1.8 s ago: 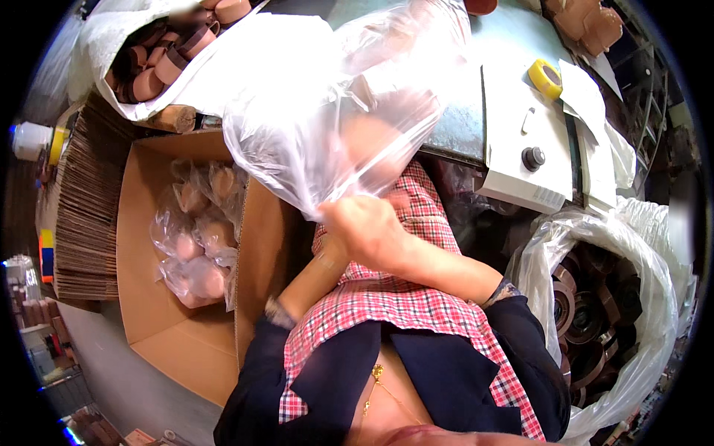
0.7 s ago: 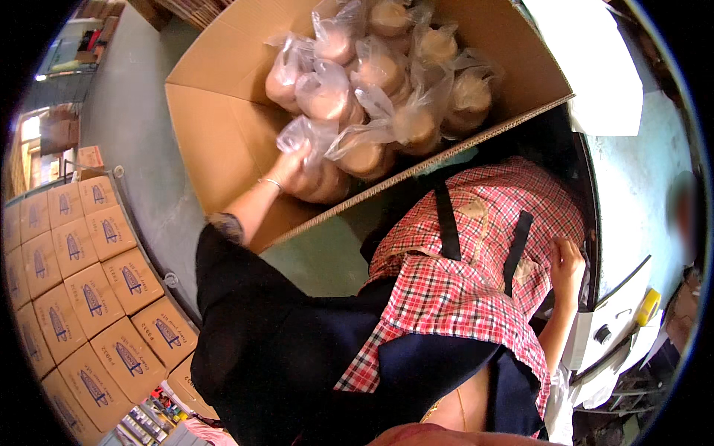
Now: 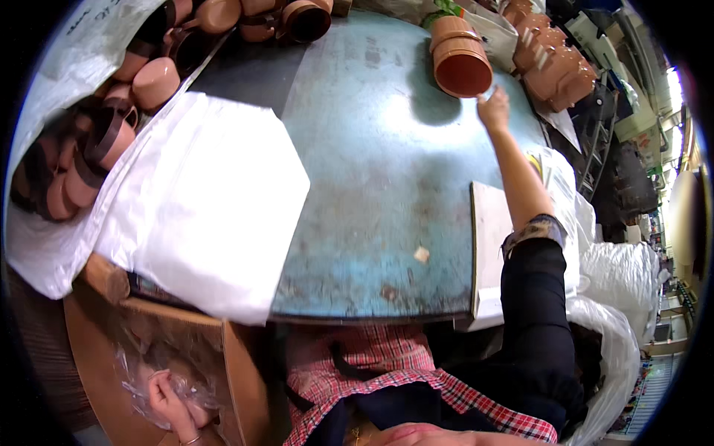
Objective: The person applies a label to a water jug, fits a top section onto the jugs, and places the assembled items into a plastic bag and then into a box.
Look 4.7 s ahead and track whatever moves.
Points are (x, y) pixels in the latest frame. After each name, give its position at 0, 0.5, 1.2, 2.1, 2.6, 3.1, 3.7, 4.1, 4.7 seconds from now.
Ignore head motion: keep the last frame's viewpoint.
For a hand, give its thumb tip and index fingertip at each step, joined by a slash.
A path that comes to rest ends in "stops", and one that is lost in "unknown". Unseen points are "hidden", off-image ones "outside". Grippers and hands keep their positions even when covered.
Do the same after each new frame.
pink ribbed water jug: (459, 56) (470, 99) (403, 331) (415, 353) (424, 358) (427, 358) (416, 354) (417, 311) (438, 220)
small holographic label: hidden hidden hidden (509, 330) (458, 370) (444, 365) (436, 358) (386, 365) hidden
left hand: (161, 377)/(166, 377) (232, 252)/(239, 249) (449, 351)/(411, 256) (441, 374)/(407, 308) (454, 373)/(411, 309) (456, 373)/(412, 315) (442, 386)/(387, 312) (365, 421)/(300, 375) (97, 178)/(60, 184)
right hand: (477, 94)/(496, 86) (501, 144)/(500, 141) (520, 302)/(521, 296) (516, 335)/(514, 332) (482, 359)/(477, 356) (459, 353)/(481, 314) (478, 333)/(489, 307) (531, 309)/(509, 298) (550, 220)/(533, 210)

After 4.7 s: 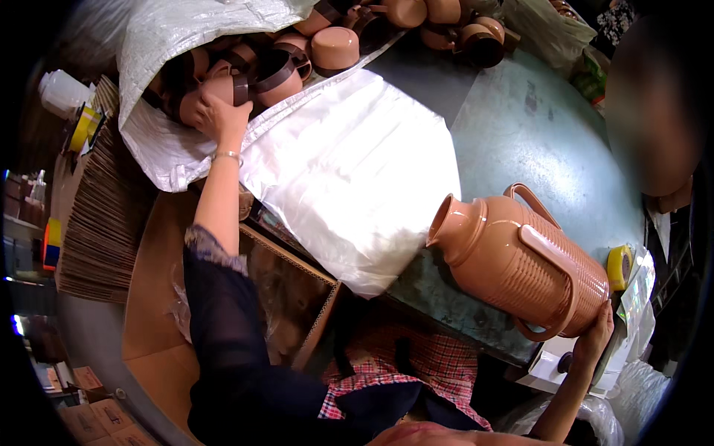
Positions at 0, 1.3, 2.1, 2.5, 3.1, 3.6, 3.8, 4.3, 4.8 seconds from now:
pink ribbed water jug: (524, 265) (471, 337) (460, 318) (453, 314) (480, 352) (477, 358) (478, 359) (489, 361) (498, 358)
pink cup lid with brown rim: (221, 91) (435, 413) (430, 404) (428, 402) hidden hidden hidden hidden hidden
round dark brown jug base: hidden hidden hidden outside (586, 248) (602, 256) (620, 263) (590, 255) (552, 272)
round dark brown jug base: hidden hidden hidden (569, 444) (550, 274) (573, 249) stops
left hand: (249, 101)/(208, 89) (491, 223)/(506, 244) (484, 215)/(491, 227) (468, 205)/(477, 213) (479, 251)/(478, 281) (471, 255)/(478, 276) (473, 255)/(478, 275) (502, 258)/(502, 277) (534, 243)/(521, 234)
right hand: (609, 303)/(599, 290) (575, 272)/(561, 252) (529, 443)/(555, 430) outside (564, 260)/(602, 240) (594, 261)/(614, 256) (604, 266)/(621, 258) (575, 286)/(594, 267) (568, 317)/(583, 254)

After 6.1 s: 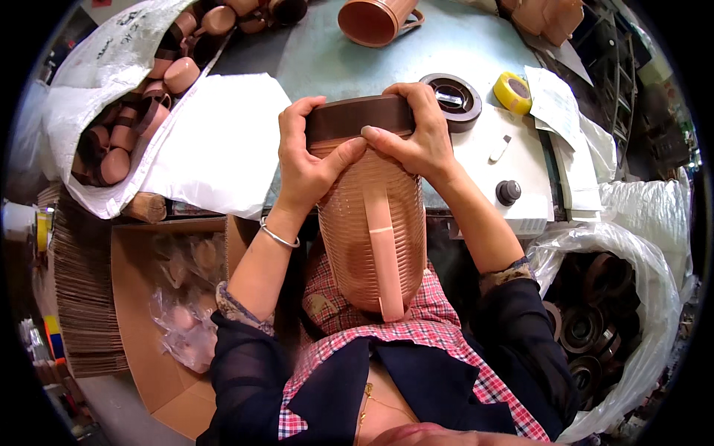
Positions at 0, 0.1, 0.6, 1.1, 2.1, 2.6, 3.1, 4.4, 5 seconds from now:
pink ribbed water jug: (371, 217) (362, 221) (383, 213) (388, 188) (359, 208) (344, 202) (223, 236) (234, 379) hidden
pink ribbed water jug: (376, 20) (376, 20) (376, 20) (376, 20) (376, 20) (376, 20) (376, 20) (376, 20) (388, 29)
round dark brown jug base: (359, 116) (331, 115) (371, 114) (384, 114) (343, 102) (324, 122) (271, 189) hidden hidden
clear plastic bag: hidden hidden (219, 140) (235, 131) (348, 175) (340, 241) (207, 248) (230, 374) hidden
left hand: (363, 141)/(325, 101) (355, 163)/(296, 114) (309, 182)/(318, 164) (269, 123)/(267, 124) (340, 303)/(332, 273) (329, 294)/(315, 270) (127, 274)/(134, 254) (195, 362)/(186, 370) (185, 201)/(164, 188)
right hand: (368, 134)/(394, 94) (336, 127)/(365, 85) (440, 75)/(400, 87) (465, 68)/(420, 84) (428, 296)/(423, 262) (357, 322)/(359, 276) (327, 298)/(307, 292) (388, 159)/(393, 156) (428, 55)/(429, 49)

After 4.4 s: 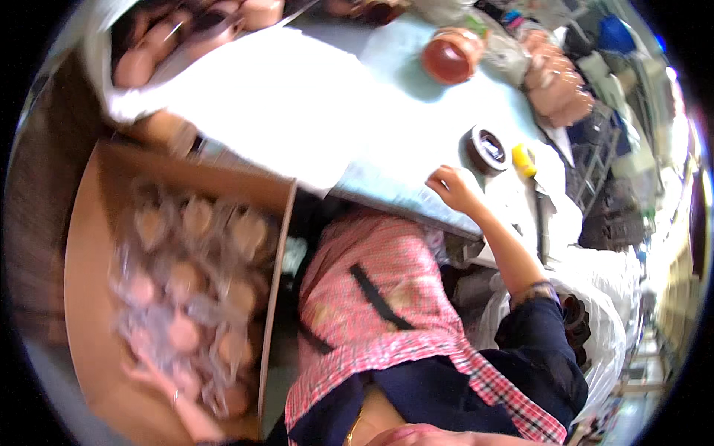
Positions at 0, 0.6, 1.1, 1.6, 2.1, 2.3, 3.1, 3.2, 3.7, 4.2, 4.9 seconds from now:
pink ribbed water jug: (453, 54) (458, 67) (447, 228) (450, 241) (472, 243) (478, 245) (489, 247) (491, 247) (491, 242) (498, 245) (480, 170)
small holographic label: hidden hidden hidden hidden hidden (522, 249) (501, 220) (502, 221) (490, 217) (487, 218) hidden
left hand: (138, 350)/(125, 357) (210, 146)/(186, 117) (450, 92)/(442, 100) (482, 142)/(470, 137) (494, 175)/(455, 123) (500, 206)/(456, 119) (498, 203)/(467, 148) (500, 208)/(467, 149) (494, 221)/(465, 153) (503, 221)/(460, 154) (387, 183)/(353, 128)
right hand: (430, 183)/(433, 182) (475, 102)/(476, 97) (447, 289)/(452, 265) (516, 256)/(518, 249) (521, 275)/(523, 275) (526, 253)/(526, 252) (517, 218)/(510, 218) (517, 216)/(510, 218) (508, 207)/(514, 196) (504, 211)/(510, 188) (535, 208)/(530, 198)

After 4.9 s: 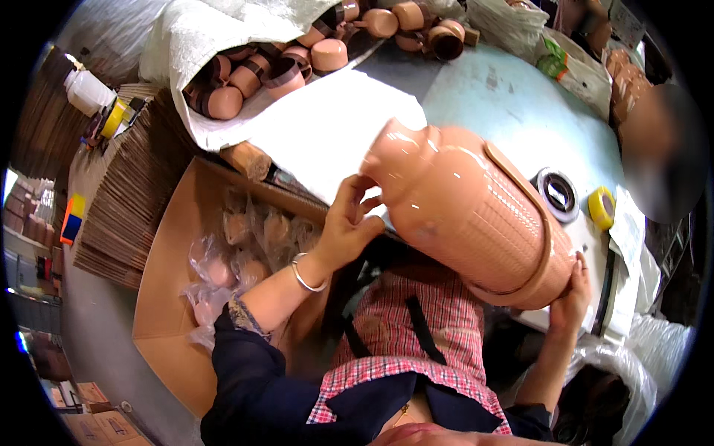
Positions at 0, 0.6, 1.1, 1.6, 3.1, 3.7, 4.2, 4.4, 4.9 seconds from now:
pink ribbed water jug: (474, 214) (501, 225) (492, 204) (514, 238) (489, 256) (488, 269) (482, 276) (483, 272) (446, 264)
pink cup lid with brown rim: (329, 55) (332, 51) (323, 87) (462, 337) hidden hidden hidden hidden (506, 382)
round dark brown jug base: (556, 194) (556, 194) (556, 194) hidden (518, 175) (520, 189) (517, 194) (515, 187) (456, 171)
left hand: (382, 218)/(366, 171) (341, 56)/(312, 47) (324, 130)/(295, 85) (402, 346)/(408, 297) (498, 145)/(492, 146) (518, 233)/(500, 156) (517, 222)/(497, 168) (507, 219)/(502, 169) (450, 290)/(420, 226)
right hand: (576, 269)/(574, 256) (588, 225)/(585, 220) (579, 225)/(571, 219) (600, 186)/(586, 193) (532, 226)/(560, 170) (536, 231)/(560, 181) (532, 226)/(553, 190) (531, 201)/(546, 174) (502, 175)/(496, 154)

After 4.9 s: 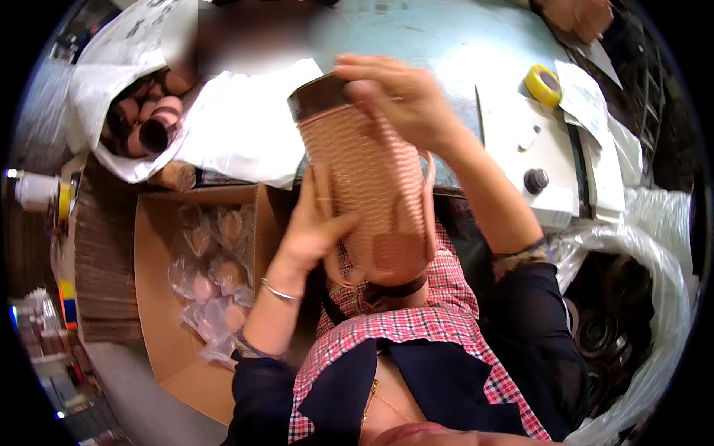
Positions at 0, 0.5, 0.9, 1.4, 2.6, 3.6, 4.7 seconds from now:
pink ribbed water jug: (368, 190) (419, 176) (418, 162) (424, 176) (381, 181) (382, 140) (165, 353)
round dark brown jug base: (326, 96) (415, 93) (411, 87) (419, 95) (362, 81) hidden hidden
clear plastic bag: (245, 125) (252, 113) (259, 114) (297, 101) (377, 113) (374, 184) (152, 341)
left hand: (373, 213)/(328, 164) (301, 87)/(295, 82) (297, 103)/(294, 106) (313, 98)/(317, 99) (320, 190)/(318, 174) (355, 254)/(342, 230) (141, 335)/(138, 330)
right hand: (367, 76)/(352, 61) (482, 52)/(446, 69) (480, 44)/(436, 61) (446, 61)/(423, 68) (463, 186)/(459, 204) (384, 267)/(383, 238) (250, 174)/(247, 170)

